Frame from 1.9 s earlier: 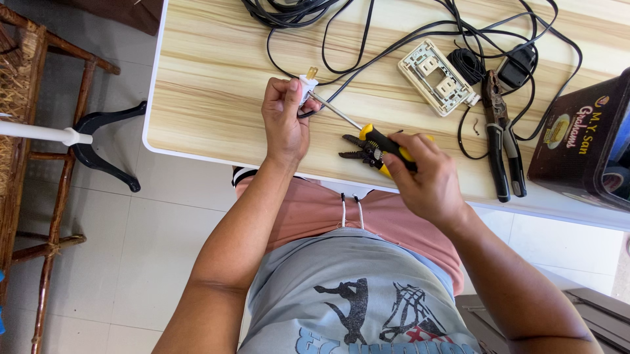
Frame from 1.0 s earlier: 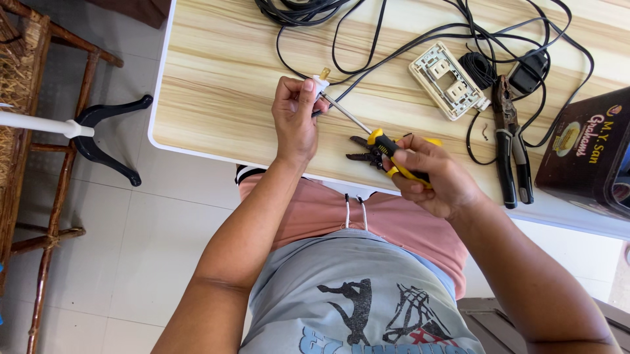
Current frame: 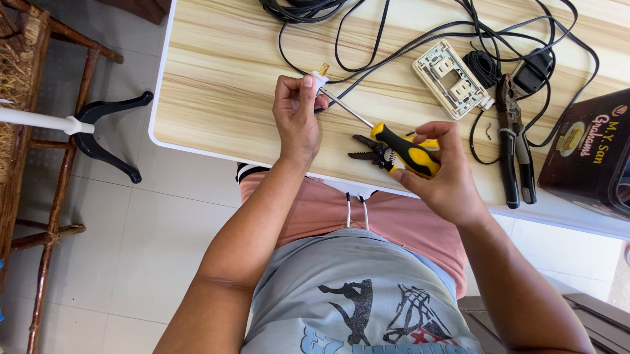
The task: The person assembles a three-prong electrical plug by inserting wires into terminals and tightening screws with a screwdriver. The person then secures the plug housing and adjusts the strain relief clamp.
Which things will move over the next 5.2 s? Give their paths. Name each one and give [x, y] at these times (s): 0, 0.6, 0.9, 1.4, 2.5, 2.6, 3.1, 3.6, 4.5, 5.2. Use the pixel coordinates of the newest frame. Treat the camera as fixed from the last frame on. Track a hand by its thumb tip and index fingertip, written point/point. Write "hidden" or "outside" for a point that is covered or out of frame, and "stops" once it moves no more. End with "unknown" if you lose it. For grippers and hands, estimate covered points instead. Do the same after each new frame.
white electrical plug on black cord: [318, 82] [316, 81] [315, 80] [317, 82] [414, 106] [424, 114] [422, 112] [407, 114] [395, 121] [375, 138]
yellow and black screwdriver: [386, 136] [390, 128] [392, 121] [387, 133] [529, 117] [530, 105] [516, 91] [499, 95] [460, 94] [434, 117]
yellow-handled wire stripper: [383, 155] [383, 155] [383, 155] [383, 157] [405, 156] stops
left hand: [308, 79]/[309, 89] [306, 80]/[308, 89] [304, 78]/[307, 88] [307, 80]/[308, 89] [429, 124]/[404, 90] [438, 131]/[418, 104] [422, 120]/[419, 104] [405, 119]/[403, 95] [388, 128]/[399, 103] [372, 151]/[389, 131]
right hand: [400, 164]/[422, 131] [438, 137]/[427, 146] [427, 144]/[434, 141] [422, 145]/[411, 161] [473, 142]/[483, 130] [465, 138]/[471, 128] [445, 123]/[458, 117] [426, 122]/[442, 115] [407, 118]/[424, 117] [383, 143]/[405, 133]

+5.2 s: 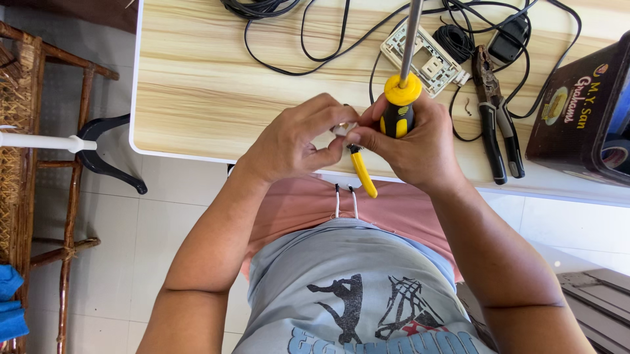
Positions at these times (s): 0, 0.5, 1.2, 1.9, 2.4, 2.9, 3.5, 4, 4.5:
white electrical plug on black cord: [344, 129] [337, 136] [340, 152] [361, 172] [365, 174] [363, 175] [360, 166] [336, 101] [363, 38]
yellow and black screwdriver: [401, 100] [456, 98] [437, 103] [429, 92] [422, 83] [432, 88] [434, 94] [461, 79] [449, 117]
left hand: [343, 142]/[355, 120] [327, 142]/[332, 145] [319, 142]/[335, 160] [349, 173]/[357, 175] [353, 182]/[358, 173] [350, 173]/[361, 175] [347, 170]/[357, 171] [332, 110]/[332, 73] [355, 63]/[354, 45]
right hand: [352, 133]/[373, 120] [484, 107]/[490, 83] [471, 108]/[462, 78] unknown

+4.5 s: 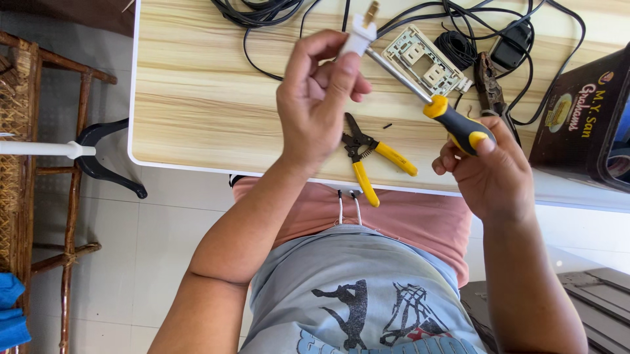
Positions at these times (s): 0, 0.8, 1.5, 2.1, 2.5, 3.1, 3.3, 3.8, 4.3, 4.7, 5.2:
white electrical plug on black cord: [358, 37] [333, 35] [391, 83] [397, 92] [394, 83] [392, 79] [390, 79] [401, 93] [414, 106] stops
yellow and black screwdriver: [446, 116] [423, 129] [431, 117] [426, 146] [454, 131] [439, 113] [422, 113] [420, 109] [392, 83] stops
left hand: [350, 62]/[349, 44] [328, 57]/[322, 46] [394, 107]/[384, 68] [402, 119]/[402, 76] [402, 102]/[394, 68] [399, 96]/[391, 59] [399, 94]/[390, 59] [406, 111]/[400, 78] [409, 115]/[412, 94] [404, 107]/[407, 98] [405, 103]/[407, 95]
right hand: [489, 139]/[469, 132] [426, 163]/[452, 136] [424, 129]/[448, 109] [446, 167]/[438, 131] [486, 133]/[464, 128] [459, 126]/[452, 120] [435, 132]/[445, 116] [416, 114]/[437, 84] [424, 111]/[419, 81] [415, 111]/[420, 83] [413, 109]/[420, 82]

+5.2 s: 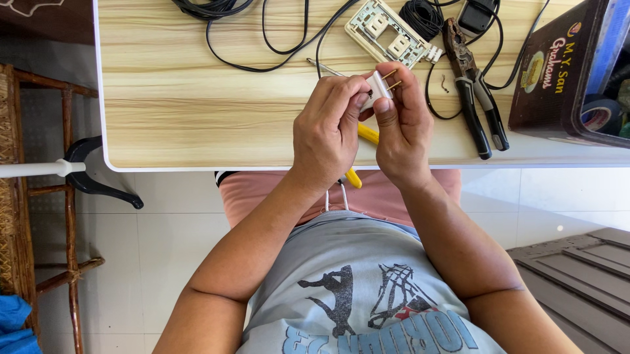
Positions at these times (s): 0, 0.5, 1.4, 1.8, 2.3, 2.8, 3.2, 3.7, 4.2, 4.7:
white electrical plug on black cord: [376, 90] [375, 87] [367, 92] [372, 89] [372, 89] [370, 95] stops
left hand: [365, 90]/[366, 82] [372, 103]/[370, 99] [359, 101]/[353, 93] [362, 102]/[360, 97] [360, 99]/[357, 93] [363, 103]/[354, 97] [357, 105]/[354, 99] [360, 107]/[359, 98] [355, 109]/[354, 102] [360, 108]/[363, 91]
right hand: [379, 95]/[382, 65] [384, 88]/[384, 65] [361, 100]/[363, 70] [373, 93]/[368, 69] [372, 94]/[368, 67] [365, 103]/[363, 76] [373, 102]/[365, 77] stops

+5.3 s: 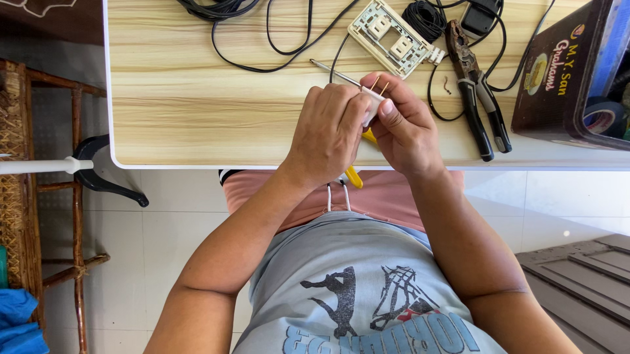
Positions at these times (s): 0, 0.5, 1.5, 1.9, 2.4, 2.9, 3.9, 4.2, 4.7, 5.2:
white electrical plug on black cord: [370, 104] [377, 99] [372, 96] [369, 102] [368, 98] [299, 68] [282, 62] [284, 64] [287, 65] [381, 85]
yellow and black screwdriver: [352, 82] [352, 82] [352, 82] [352, 82] [352, 82] [352, 82] [365, 101] [365, 101] [376, 100] [428, 98]
left hand: [368, 115]/[368, 101] [370, 121]/[365, 115] [357, 109]/[359, 95] [357, 114]/[357, 110] [364, 119]/[360, 92] [295, 79]/[297, 66] [277, 71]/[274, 65] [281, 72]/[275, 66] [291, 79]/[281, 68] [387, 106]/[373, 92]
right hand: [387, 100]/[368, 79] [395, 96]/[375, 72] [372, 103]/[371, 75] [384, 103]/[371, 80] [367, 106]/[375, 80] [399, 98]/[415, 65] [395, 125]/[407, 96] [397, 126]/[407, 94] [419, 123]/[430, 99] [459, 96]/[439, 88]

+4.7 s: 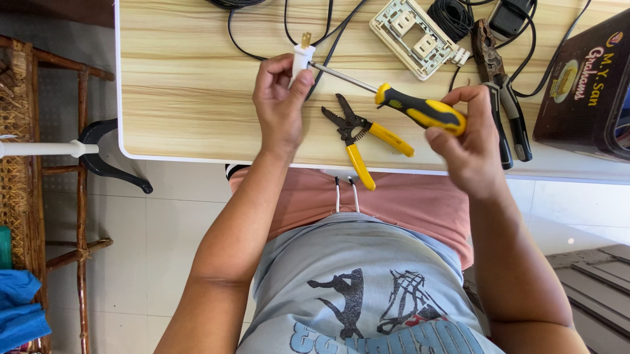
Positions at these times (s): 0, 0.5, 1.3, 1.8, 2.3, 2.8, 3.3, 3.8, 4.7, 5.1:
white electrical plug on black cord: [302, 60] [403, 85] [412, 102] [427, 114] [355, 59] [324, 60] [333, 65] [332, 66] [329, 79] [326, 76]
yellow and black screwdriver: [395, 99] [447, 99] [456, 97] [455, 98] [450, 92] [439, 106] [446, 108] [443, 104] [430, 114] [424, 117]
left hand: [306, 74]/[296, 63] [407, 106]/[396, 91] [413, 123]/[402, 114] [419, 135]/[414, 128] [364, 85]/[347, 74] [331, 79]/[315, 62] [340, 87]/[324, 68] [338, 83]/[323, 67] [332, 93]/[322, 86] [326, 86]/[316, 80]
right hand: [434, 125]/[447, 101] [475, 100]/[455, 90] [484, 85]/[450, 83] [477, 82]/[437, 85] [501, 111]/[474, 95] [513, 130]/[503, 123] [491, 136]/[502, 115] [519, 116]/[500, 117] [459, 138]/[479, 116] [452, 139]/[466, 117]

